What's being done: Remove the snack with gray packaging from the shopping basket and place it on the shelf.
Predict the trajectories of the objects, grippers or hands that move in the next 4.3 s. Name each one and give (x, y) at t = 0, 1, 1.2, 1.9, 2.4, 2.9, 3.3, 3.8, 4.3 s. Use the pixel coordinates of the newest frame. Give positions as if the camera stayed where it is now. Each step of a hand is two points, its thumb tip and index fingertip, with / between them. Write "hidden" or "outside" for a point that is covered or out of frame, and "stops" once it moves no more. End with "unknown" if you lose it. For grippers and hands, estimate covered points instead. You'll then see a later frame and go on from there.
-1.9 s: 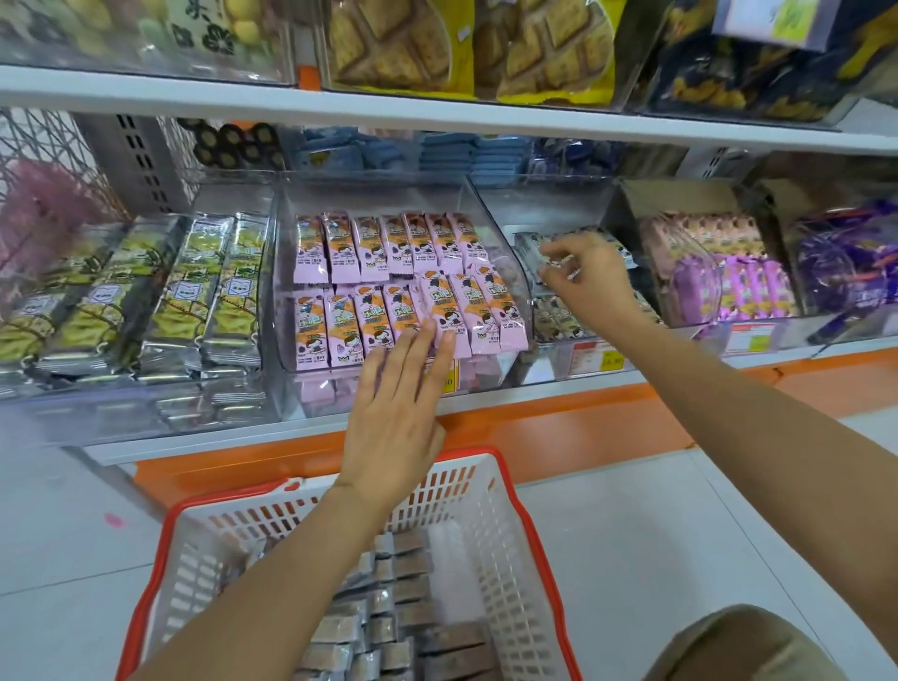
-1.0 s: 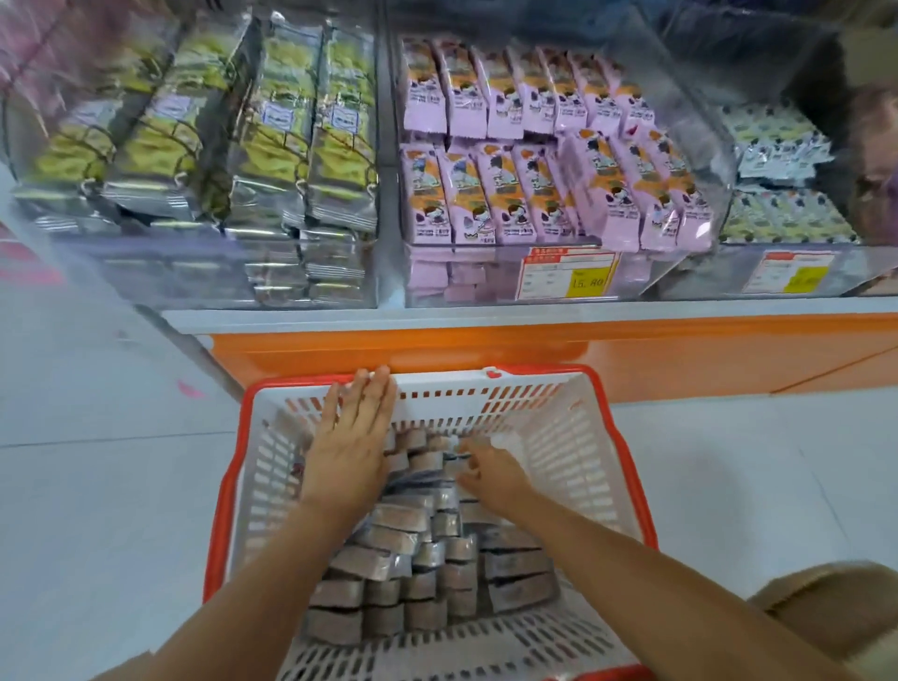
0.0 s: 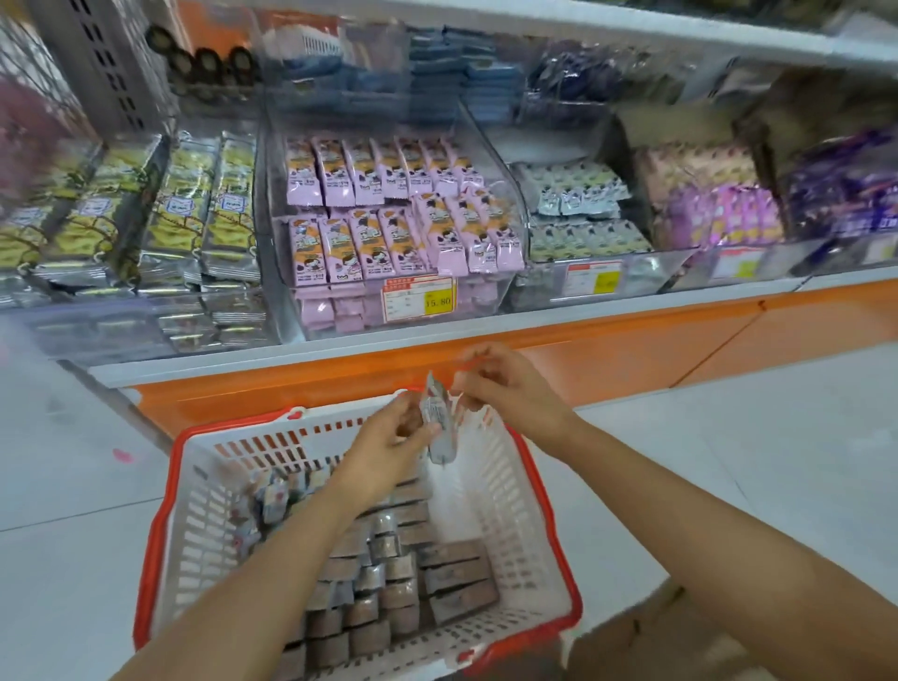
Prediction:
gray snack packet: (438, 420) (553, 177) (536, 183) (551, 187) (551, 187) (551, 187) (551, 187) (551, 187) hidden
gray snack packet: hidden hidden hidden (331, 535) (336, 541) (367, 445) (476, 356) (601, 188) (518, 169)
left hand: (436, 423)/(440, 406) (404, 338)/(416, 260) (402, 337)/(418, 258) (309, 457)/(321, 381) (282, 498)/(293, 417) (359, 460)/(367, 427) (463, 371)/(477, 347) (451, 336)/(462, 259) (432, 343)/(454, 261)
right hand: (457, 385)/(458, 366) (535, 185)/(547, 178) (520, 196)/(524, 187) (374, 453)/(371, 433) (366, 544)/(356, 520) (379, 458)/(378, 441) (491, 395)/(508, 347) (603, 218)/(614, 210) (532, 190)/(511, 188)

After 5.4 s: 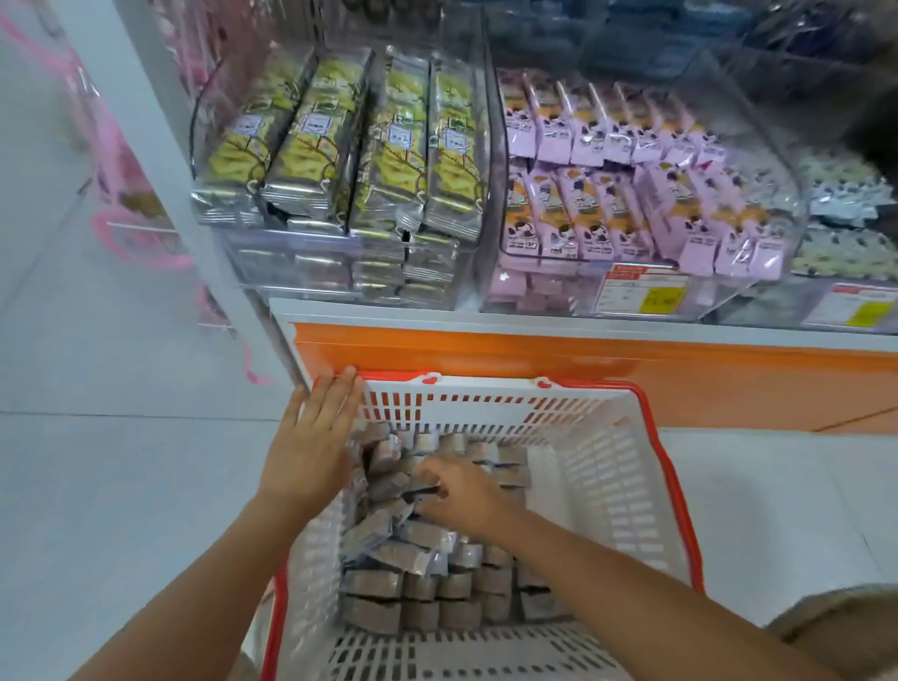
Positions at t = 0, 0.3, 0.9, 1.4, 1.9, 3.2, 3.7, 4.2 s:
gray snack packet: (425, 487) (405, 500) (445, 447) (610, 366) (840, 204) outside outside outside
gray snack packet: hidden hidden hidden hidden hidden hidden (389, 533) (370, 516)
left hand: (336, 469)/(346, 391) (342, 452)/(351, 385) (429, 436)/(429, 394) (652, 394)/(648, 351) (627, 332)/(643, 250) (626, 329)/(661, 240) (404, 440)/(403, 394) (334, 448)/(322, 394)
right hand: (416, 501)/(419, 469) (401, 518)/(401, 493) (467, 440)/(469, 416) (642, 432)/(669, 391) outside outside (482, 459)/(475, 443) (387, 508)/(385, 477)

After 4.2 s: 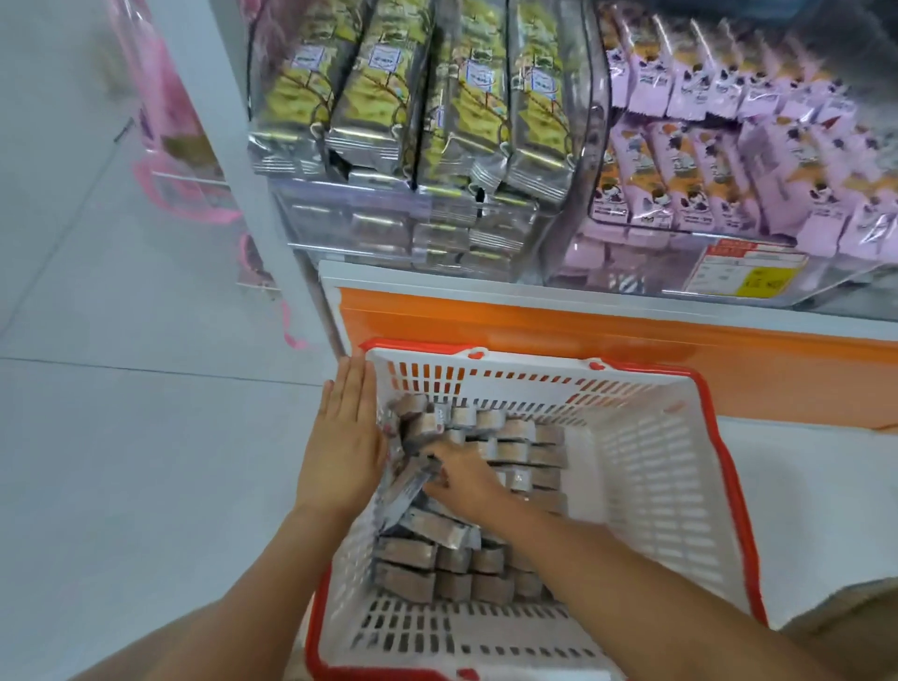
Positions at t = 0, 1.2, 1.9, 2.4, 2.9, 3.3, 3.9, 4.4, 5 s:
gray snack packet: (407, 487) (630, 392) outside outside stops
gray snack packet: hidden hidden hidden hidden hidden (484, 481) (518, 441) (766, 376) outside
left hand: (377, 419)/(366, 363) (616, 388)/(637, 385) (681, 329)/(779, 228) (685, 332)/(785, 231) (432, 414)/(406, 368) (367, 445)/(368, 380) (441, 433)/(439, 398) (769, 395)/(779, 392) (736, 337)/(837, 231)
right hand: (424, 480)/(421, 449) (648, 423)/(687, 361) outside outside (527, 456)/(522, 434) (509, 496)/(496, 468) (534, 435)/(534, 411) (763, 444)/(804, 377) outside

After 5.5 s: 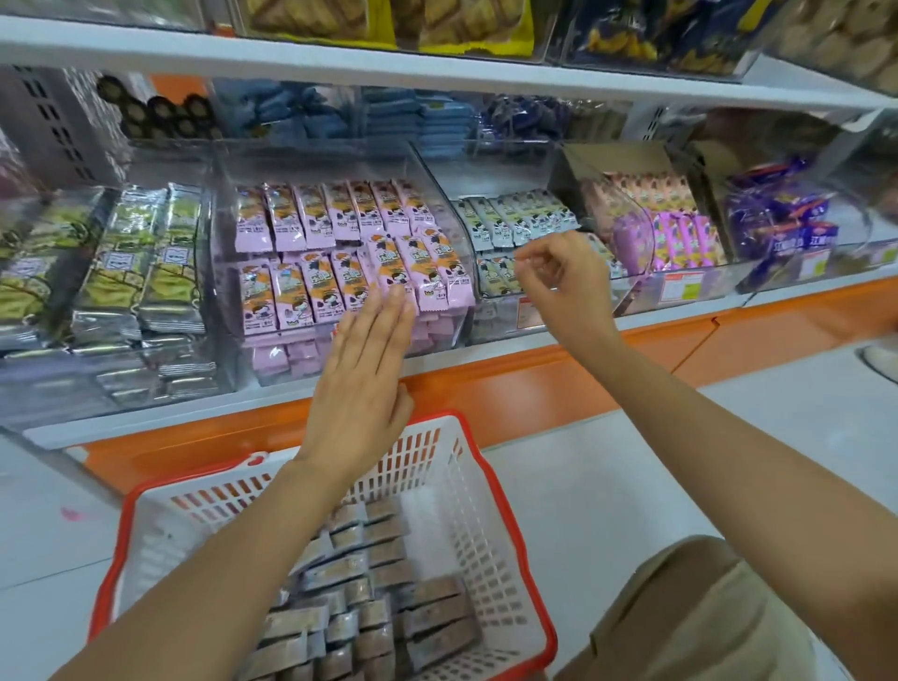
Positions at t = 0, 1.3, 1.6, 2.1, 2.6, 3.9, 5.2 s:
gray snack packet: hidden (283, 572) (310, 477) (423, 382) (535, 257) hidden hidden
gray snack packet: hidden hidden hidden hidden hidden (279, 658) (544, 265)
left hand: (393, 375)/(402, 297) (158, 580)/(140, 528) (299, 491)/(303, 453) (415, 397)/(431, 378) (391, 394)/(400, 310) (167, 596)/(137, 527) (421, 378)/(415, 300)
right hand: (521, 265)/(518, 261) (290, 571)/(288, 550) (307, 473)/(321, 438) (442, 428)/(456, 391) (546, 267)/(551, 255) (301, 649)/(294, 631) (565, 281)/(579, 268)

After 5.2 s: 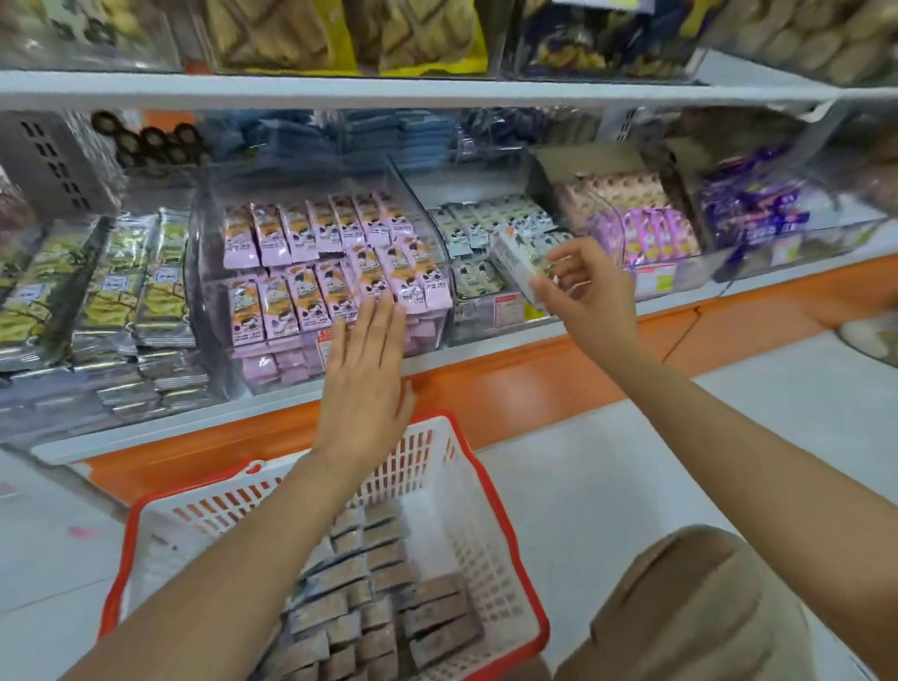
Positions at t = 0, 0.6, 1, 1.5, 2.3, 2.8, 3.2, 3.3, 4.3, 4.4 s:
gray snack packet: (516, 264) (493, 264) stops
gray snack packet: hidden hidden (284, 616) (283, 654) (261, 529) (394, 408) (485, 250) (473, 258) (484, 268) (484, 268)
left hand: (405, 377)/(395, 303) (377, 394)/(383, 317) (228, 527)/(212, 479) (172, 605)/(147, 546) (246, 547)/(244, 509) (405, 417)/(413, 409) (384, 371)/(374, 293) (380, 374)/(375, 294) (166, 639)/(144, 554) (166, 622)/(138, 557)
right hand: (535, 278)/(548, 265) (494, 267)/(500, 263) (307, 507)/(303, 491) (322, 645)/(309, 619) (291, 510)/(290, 486) (407, 438)/(418, 398) (498, 264)/(504, 251) (483, 260)/(493, 249) (279, 621)/(276, 598) (271, 657)/(268, 630)

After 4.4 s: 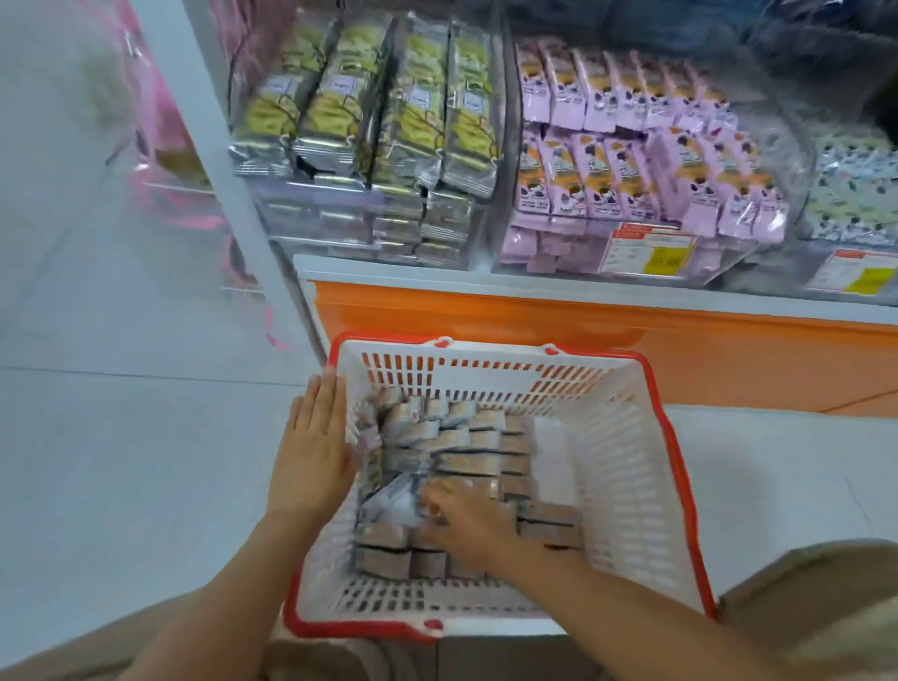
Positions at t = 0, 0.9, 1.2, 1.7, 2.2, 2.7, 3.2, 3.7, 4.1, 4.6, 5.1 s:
gray snack packet: (438, 506) (438, 466) (574, 415) (831, 275) (799, 202) (831, 207) (831, 207) (831, 207) (831, 207) (831, 207) hidden
gray snack packet: hidden hidden hidden (451, 510) (451, 510) (451, 510) (451, 510) (444, 507) (493, 408) (715, 342) outside
left hand: (346, 450)/(333, 387) (390, 437)/(384, 390) (567, 422)/(567, 415) (740, 311)/(738, 249) (621, 305)/(687, 206) (484, 360)/(501, 285) (354, 434)/(341, 370) (360, 423)/(335, 366) (473, 419)/(474, 375) (702, 343)/(705, 317) (786, 238)/(807, 173)
right hand: (423, 517)/(419, 491) (451, 464)/(454, 437) (576, 395)/(597, 362) (810, 343)/(865, 308) (799, 206)/(795, 195) (664, 318)/(662, 300) (465, 492)/(461, 463) (459, 486)/(466, 473) (500, 412)/(509, 379) (729, 392)/(754, 353) outside

